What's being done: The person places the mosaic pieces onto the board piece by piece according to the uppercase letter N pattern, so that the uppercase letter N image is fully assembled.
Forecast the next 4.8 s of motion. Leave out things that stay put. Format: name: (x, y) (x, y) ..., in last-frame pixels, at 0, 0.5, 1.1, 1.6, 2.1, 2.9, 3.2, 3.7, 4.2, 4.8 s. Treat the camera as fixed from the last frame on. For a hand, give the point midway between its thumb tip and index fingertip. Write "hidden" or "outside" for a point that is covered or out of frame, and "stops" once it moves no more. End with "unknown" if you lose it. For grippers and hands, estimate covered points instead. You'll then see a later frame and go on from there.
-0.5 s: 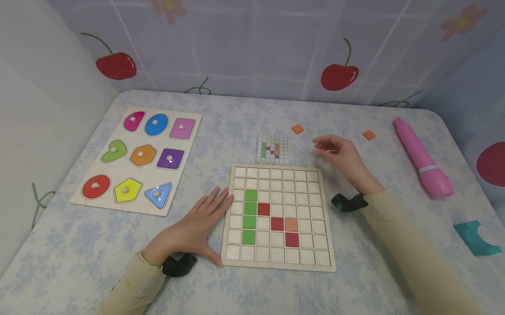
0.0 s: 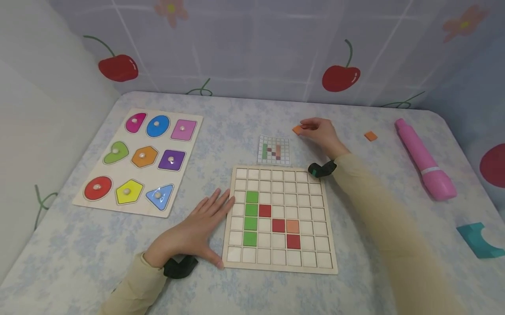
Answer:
orange square mosaic tile: (298, 129) (297, 130) (306, 149) (301, 196) (292, 212) stops
orange square mosaic tile: (371, 136) (371, 136) (371, 136) (371, 136) (371, 136) (371, 136) (371, 136) (368, 135) (365, 141) (310, 184)
right hand: (302, 127) (298, 126) (307, 146) (300, 195) (293, 212) (370, 137) (377, 131) (373, 132) (368, 139) (313, 183)

